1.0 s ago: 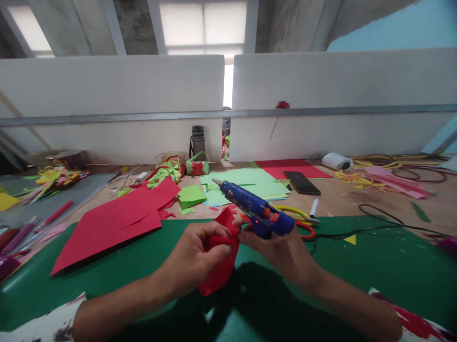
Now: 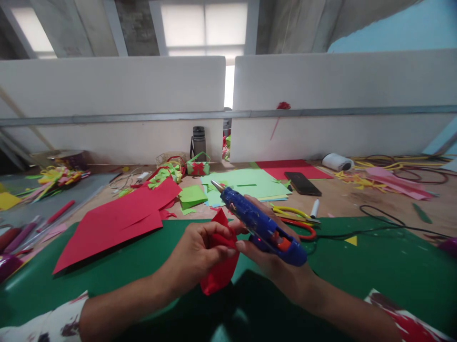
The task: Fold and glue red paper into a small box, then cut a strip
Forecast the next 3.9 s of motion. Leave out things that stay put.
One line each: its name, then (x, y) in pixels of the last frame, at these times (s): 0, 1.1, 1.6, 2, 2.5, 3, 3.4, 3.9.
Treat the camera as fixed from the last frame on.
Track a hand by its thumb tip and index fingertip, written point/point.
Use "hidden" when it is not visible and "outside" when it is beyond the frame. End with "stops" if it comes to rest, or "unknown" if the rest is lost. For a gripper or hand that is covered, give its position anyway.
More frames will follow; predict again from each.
folded red paper box: (221, 258) (229, 244) (225, 246) (225, 245) (230, 251) stops
blue hot glue gun: (261, 225) hidden (264, 234) (260, 236) (260, 236) (259, 237) (257, 237) (255, 235)
left hand: (238, 251)/(233, 244) (234, 241)/(230, 238) (225, 241)/(227, 239) (226, 241)/(229, 248) (226, 236)/(225, 242) (224, 235)/(229, 232) (224, 238)/(228, 243) (227, 238)/(230, 244)

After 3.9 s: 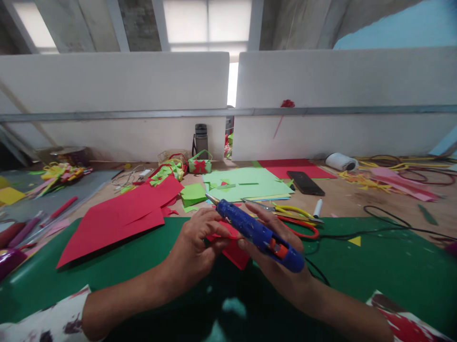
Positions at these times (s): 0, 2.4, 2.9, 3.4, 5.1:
folded red paper box: (234, 247) (214, 207) (215, 209) (215, 209) (229, 226)
blue hot glue gun: (258, 234) (281, 232) (276, 232) hidden (288, 209)
left hand: (230, 236)/(233, 243) (211, 233)/(218, 230) (215, 238)/(222, 236) (214, 240)/(222, 237) (223, 227)/(225, 233)
right hand: (242, 237)/(245, 206) (272, 253)/(268, 249) (271, 253)/(269, 250) unknown

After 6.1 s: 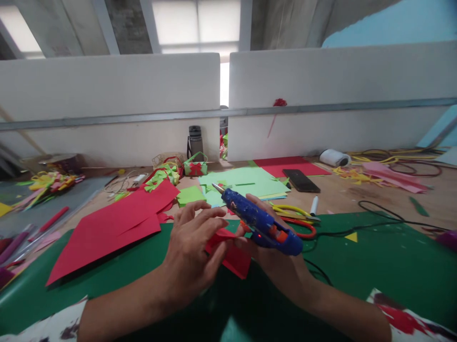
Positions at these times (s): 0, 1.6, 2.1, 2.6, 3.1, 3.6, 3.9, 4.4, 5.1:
folded red paper box: (231, 251) (232, 254) (233, 253) (220, 242) (214, 249) (219, 261) (212, 252) (221, 269) (216, 267)
blue hot glue gun: (261, 220) (257, 219) (254, 214) (264, 213) (251, 217) (255, 216) stops
left hand: (224, 236)/(231, 227) (229, 233)/(235, 243) (230, 234)/(231, 241) (214, 215)/(217, 226) (212, 215)/(213, 229) (221, 227)/(222, 241) (197, 205)/(203, 207) (202, 233)/(211, 234) (204, 228)/(216, 235)
right hand: (239, 232)/(242, 196) (237, 233)/(241, 208) (235, 231)/(240, 211) (282, 214)/(265, 197) (276, 225)/(256, 206) (226, 230)/(230, 244) (231, 215)/(234, 228) (229, 229)/(234, 240) (237, 235)/(235, 236)

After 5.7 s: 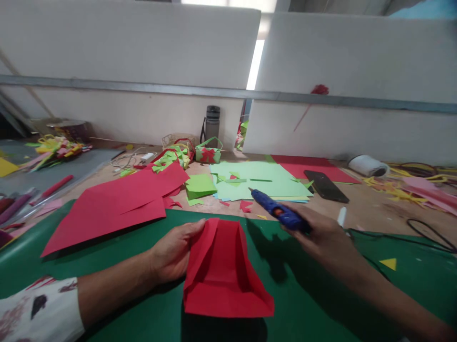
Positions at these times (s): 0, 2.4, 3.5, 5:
folded red paper box: (224, 271) (224, 280) (227, 288) (225, 289)
blue hot glue gun: (281, 213) (283, 266) (276, 230) (276, 230)
left hand: (208, 222)/(228, 231) (215, 223)/(228, 223) (208, 245)/(208, 215) (195, 295)/(221, 262)
right hand: (286, 222)/(277, 207) (300, 281)/(280, 244) (282, 263)/(263, 250) (241, 283)/(227, 266)

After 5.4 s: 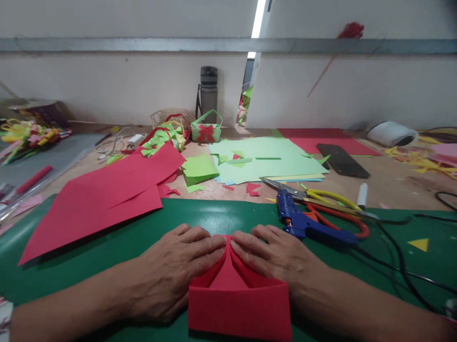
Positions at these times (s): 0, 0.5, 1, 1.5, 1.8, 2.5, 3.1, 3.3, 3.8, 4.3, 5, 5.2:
folded red paper box: (237, 290) (237, 290) (238, 289) (238, 290) (238, 288) (237, 288) (237, 285) (237, 286) (236, 279) (236, 273) (240, 292) (240, 293)
left hand: (209, 294)/(232, 257) (221, 288)/(225, 252) (219, 285)/(222, 258) (219, 285)/(226, 254) (219, 282)/(227, 251) (217, 282)/(225, 254) (219, 283)/(226, 259) (220, 286)/(224, 259) (219, 282)/(226, 247) (212, 255)/(219, 230) (217, 260)/(222, 223) (216, 256)/(218, 222)
right hand: (248, 269)/(231, 253) (245, 264)/(229, 242) (240, 263)/(230, 248) (239, 262)/(230, 249) (239, 259)/(230, 248) (243, 256)/(231, 243) (244, 263)/(228, 250) (241, 262)/(226, 245) (238, 258)/(224, 240) (245, 241)/(231, 217) (254, 265)/(237, 217) (255, 256)/(240, 218)

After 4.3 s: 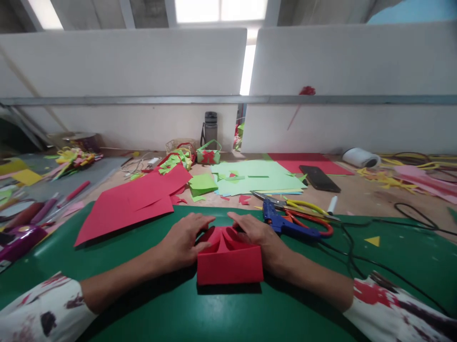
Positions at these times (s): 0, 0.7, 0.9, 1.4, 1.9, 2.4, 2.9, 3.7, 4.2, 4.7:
folded red paper box: (228, 256) (231, 269) (231, 269) (232, 271) (236, 223) (230, 218) (230, 221) (227, 222) (226, 229) (228, 229)
left hand: (211, 242)/(217, 226) (214, 243)/(218, 220) (213, 239)/(216, 220) (216, 238)/(210, 242) unknown
right hand: (235, 233)/(225, 216) (242, 250)/(230, 216) (242, 242)/(232, 217) (247, 254)/(247, 259) (261, 247)/(260, 251) (251, 241)/(250, 241) (250, 239)/(250, 240) (225, 250)/(233, 249) (232, 246)/(222, 257) (236, 247)/(220, 255)

